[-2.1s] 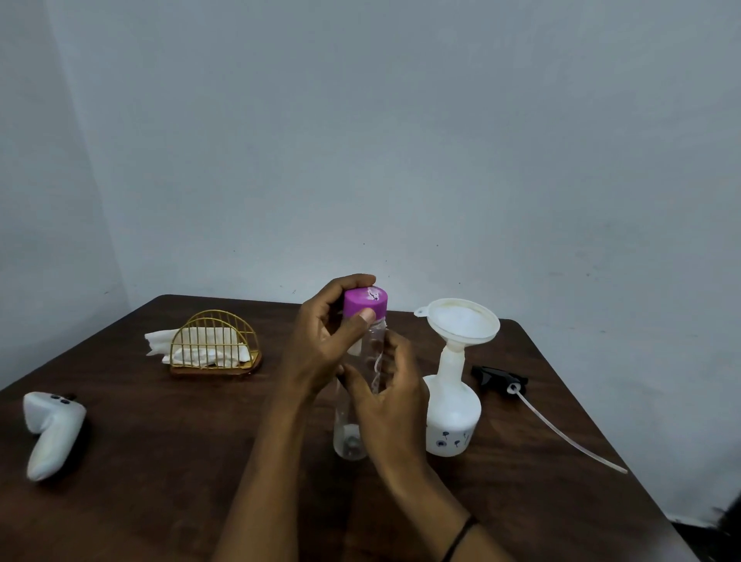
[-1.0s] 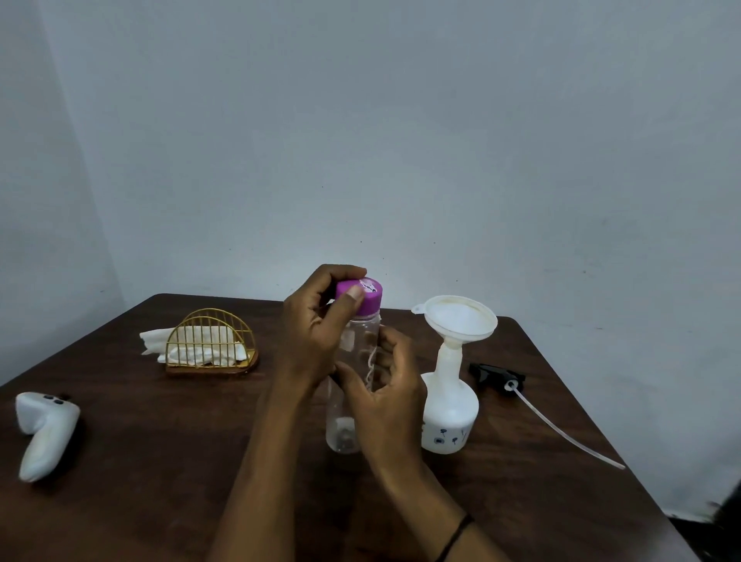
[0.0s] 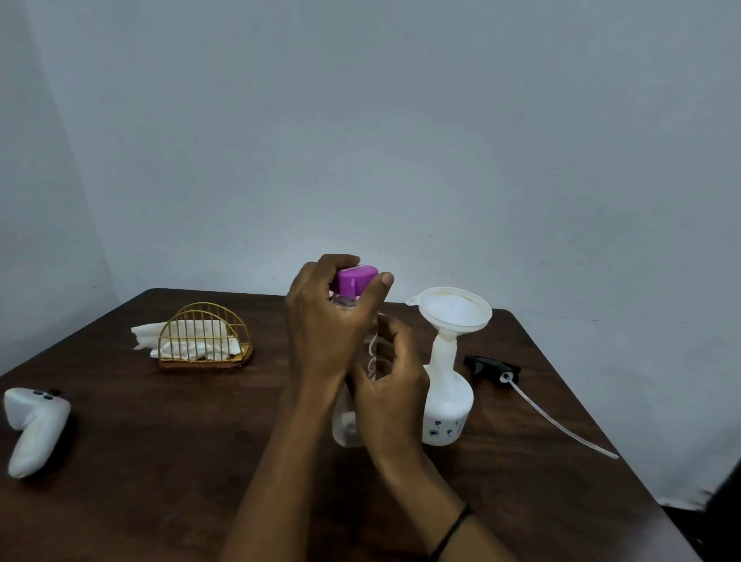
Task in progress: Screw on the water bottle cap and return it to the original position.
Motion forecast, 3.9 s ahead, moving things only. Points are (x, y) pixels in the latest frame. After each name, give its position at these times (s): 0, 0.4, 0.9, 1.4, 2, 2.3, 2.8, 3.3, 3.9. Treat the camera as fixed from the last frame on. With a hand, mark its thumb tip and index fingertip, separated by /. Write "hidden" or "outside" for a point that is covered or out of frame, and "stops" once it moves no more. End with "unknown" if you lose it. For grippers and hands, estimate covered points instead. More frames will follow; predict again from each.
purple bottle cap: (358, 280) (362, 282) (352, 281) (359, 279) (359, 280) (357, 284) (363, 280) (361, 282) (343, 286)
clear water bottle: (361, 362) (352, 364) (360, 362) (358, 361) (359, 361) (354, 363) (352, 366) (350, 363) (344, 359)
left hand: (387, 275)/(359, 261) (337, 264)/(355, 250) (380, 277)/(354, 261) (388, 282)/(349, 262) (373, 287)/(361, 260) (364, 278)/(367, 263) (341, 263)/(331, 242) (347, 264)/(352, 265) (368, 289)/(339, 269)

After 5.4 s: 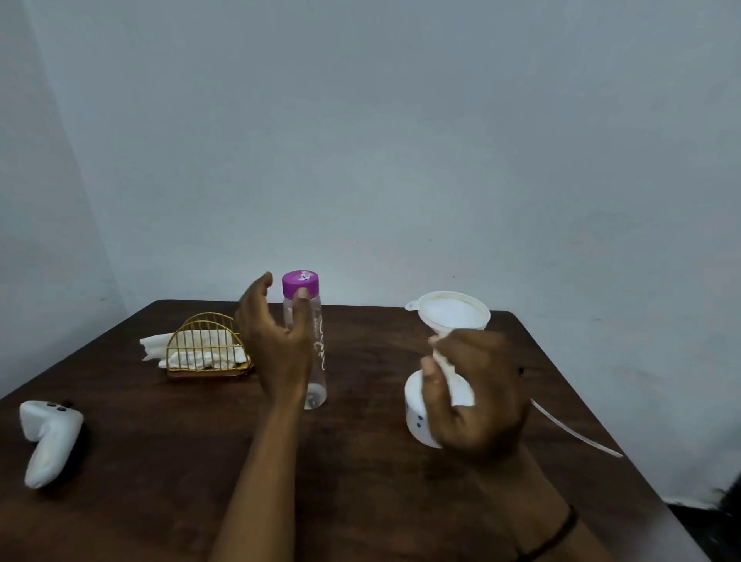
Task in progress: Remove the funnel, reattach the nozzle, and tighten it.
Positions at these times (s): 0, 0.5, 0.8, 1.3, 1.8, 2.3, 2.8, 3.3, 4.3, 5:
white plastic funnel: (452, 314) (455, 317) (458, 310) (429, 293) (394, 334) (382, 363) (387, 367) (368, 369) stops
black spray nozzle with tube: (521, 372) (521, 372) (521, 372) (521, 372) (521, 372) (521, 372) (521, 372) (515, 374) (649, 175) (585, 263)
white floral spray bottle: (426, 402) (426, 402) (426, 402) (426, 402) (426, 402) (426, 402) (426, 402) (426, 402) (453, 406) (451, 406)
left hand: (302, 290)/(274, 277) (407, 315)/(409, 287) (415, 313)/(415, 289) (381, 292)/(380, 273) (355, 326)/(362, 310) (352, 350)/(353, 339) (351, 354)/(352, 333) (398, 331)/(398, 340) (456, 375)/(437, 359) (459, 374)/(440, 359)
right hand: (437, 350)/(440, 339) (472, 344)/(483, 315) (482, 329)/(487, 308) (451, 306)/(454, 284) (424, 333)/(432, 311) (469, 332)/(456, 323) (516, 334)/(507, 330) (497, 380)/(503, 368) (518, 225)/(542, 218) (475, 284)/(497, 275)

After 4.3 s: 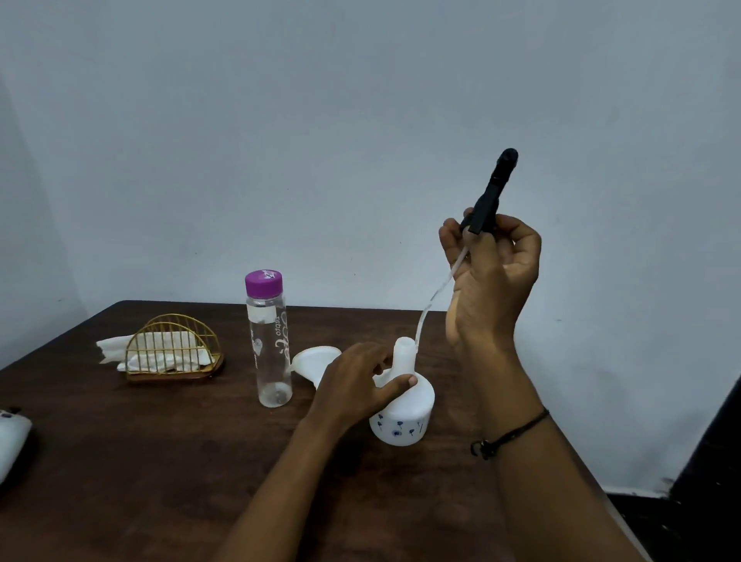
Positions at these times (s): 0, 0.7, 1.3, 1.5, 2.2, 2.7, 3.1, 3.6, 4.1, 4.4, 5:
black spray nozzle with tube: (491, 197) (415, 274) (401, 321) (397, 314) (398, 324) (400, 340) (396, 340) (389, 336) (389, 334) stops
left hand: (414, 374)/(398, 359) (416, 373)/(401, 359) (414, 371)/(402, 356) (416, 370)/(404, 357) (414, 370)/(394, 360) (408, 370)/(401, 360) stops
right hand: (467, 230)/(488, 224) (430, 286)/(451, 277) (399, 340)/(419, 331) (407, 328)/(421, 328) (394, 332)/(402, 317) (387, 342)/(397, 326) (389, 344)/(398, 331) (386, 341)/(405, 335) (391, 340)/(396, 335) (381, 341)/(402, 337) (389, 342)/(400, 335)

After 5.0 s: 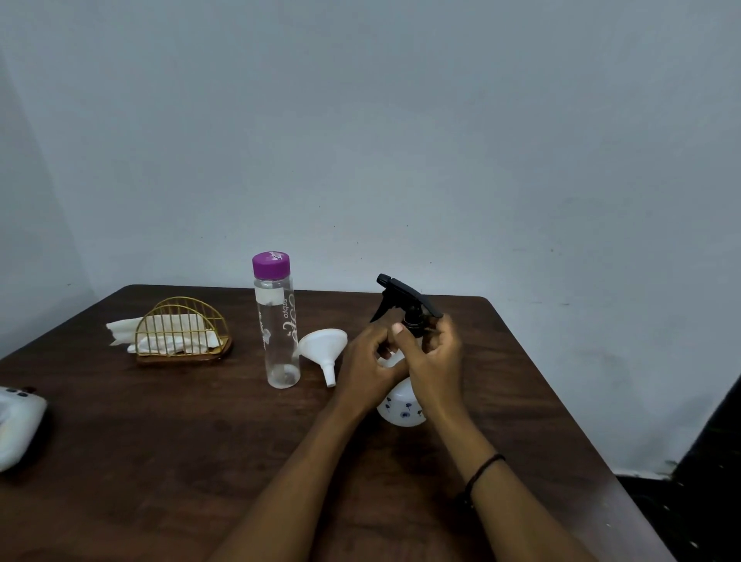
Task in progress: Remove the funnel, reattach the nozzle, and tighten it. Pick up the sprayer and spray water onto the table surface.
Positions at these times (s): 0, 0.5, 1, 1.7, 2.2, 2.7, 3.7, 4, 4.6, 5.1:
black spray nozzle with tube: (406, 300) (409, 300) (405, 299) (411, 301) (411, 300) (417, 300) (487, 362) (488, 399) (484, 377) (484, 343)
white floral spray bottle: (402, 390) (407, 393) (414, 389) (417, 391) (414, 388) (412, 391) (577, 488) (612, 513) (615, 487) (572, 451)
left hand: (413, 350)/(405, 349) (414, 348)/(402, 345) (421, 351)/(412, 328) (418, 347)/(418, 348) (407, 334)/(413, 330) (408, 334)/(419, 329) (336, 314)/(350, 308) (339, 314)/(353, 308) (342, 319)/(357, 313) (347, 321)/(360, 316)
right hand: (398, 324)/(409, 317) (395, 323)/(404, 322) (405, 322)/(394, 318) (401, 326)/(397, 320) (401, 323)/(395, 322) (390, 322)/(404, 302) (465, 384)/(459, 369) (469, 428)/(459, 398) (463, 409)/(455, 384) (456, 371)/(455, 354)

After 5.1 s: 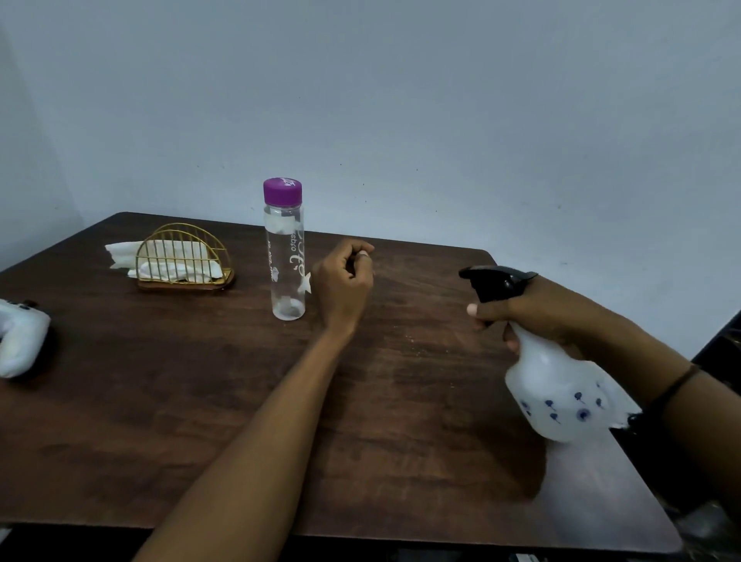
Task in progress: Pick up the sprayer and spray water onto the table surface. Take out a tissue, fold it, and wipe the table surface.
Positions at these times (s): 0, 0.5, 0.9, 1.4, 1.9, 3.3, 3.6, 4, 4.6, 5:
black spray nozzle with tube: (497, 283) (505, 228) stops
white floral spray bottle: (562, 388) (484, 307) (482, 298) stops
white paper tissue: (157, 253) (157, 253) (157, 253) (157, 253) (157, 253) (159, 240) (157, 220) (145, 191) (250, 268) (312, 340)
left hand: (358, 256)/(371, 252) (369, 261)/(382, 257) (371, 264)/(384, 262) (379, 261)/(389, 259) (211, 220)/(226, 223) (108, 230)/(116, 228) (91, 205)/(100, 203) (64, 162)/(72, 157) (169, 213)/(174, 226) (267, 294)/(255, 290)
right hand: (466, 308)/(464, 294) (476, 235)/(478, 241) (476, 233)/(480, 227) (494, 265)/(507, 257) (252, 249)/(251, 250) (183, 234)/(198, 246) (190, 213)/(187, 208) (181, 170)/(172, 165) (295, 225)/(291, 228) (346, 312)/(360, 289)

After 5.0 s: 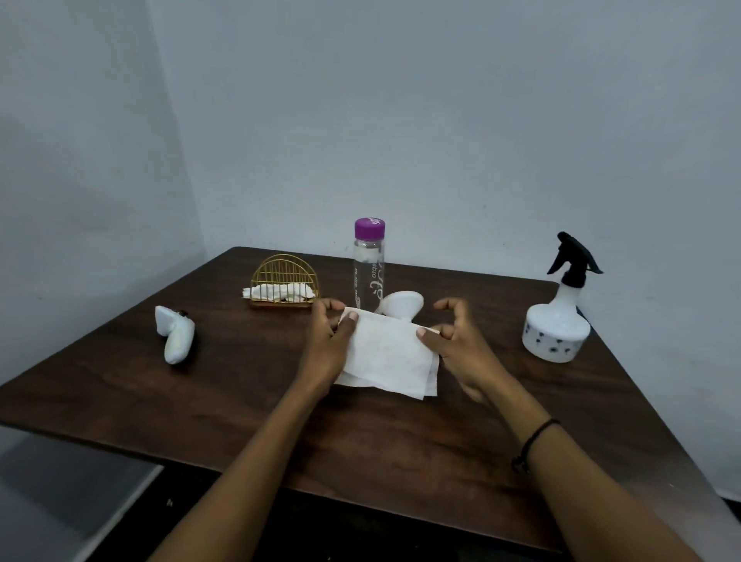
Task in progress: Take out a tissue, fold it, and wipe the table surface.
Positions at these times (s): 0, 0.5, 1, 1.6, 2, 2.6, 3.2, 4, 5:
white paper tissue: (388, 353) (398, 351) (401, 350) (400, 354) (407, 349) (473, 352) (470, 388) (511, 372) (475, 367)
left hand: (355, 311)/(345, 307) (358, 326)/(365, 322) (372, 330)/(374, 322) (373, 339)/(375, 318) (376, 329)/(380, 321) (432, 343)/(442, 335) (453, 371)/(459, 373) (498, 362)/(487, 360) (470, 365)/(460, 350)
right hand: (420, 329)/(432, 310) (420, 346)/(425, 325) (435, 334)/(433, 319) (430, 346)/(428, 328) (438, 340)/(433, 344) (516, 379)/(505, 371) (512, 420)/(475, 398) (535, 397)/(519, 380) (504, 402)/(482, 373)

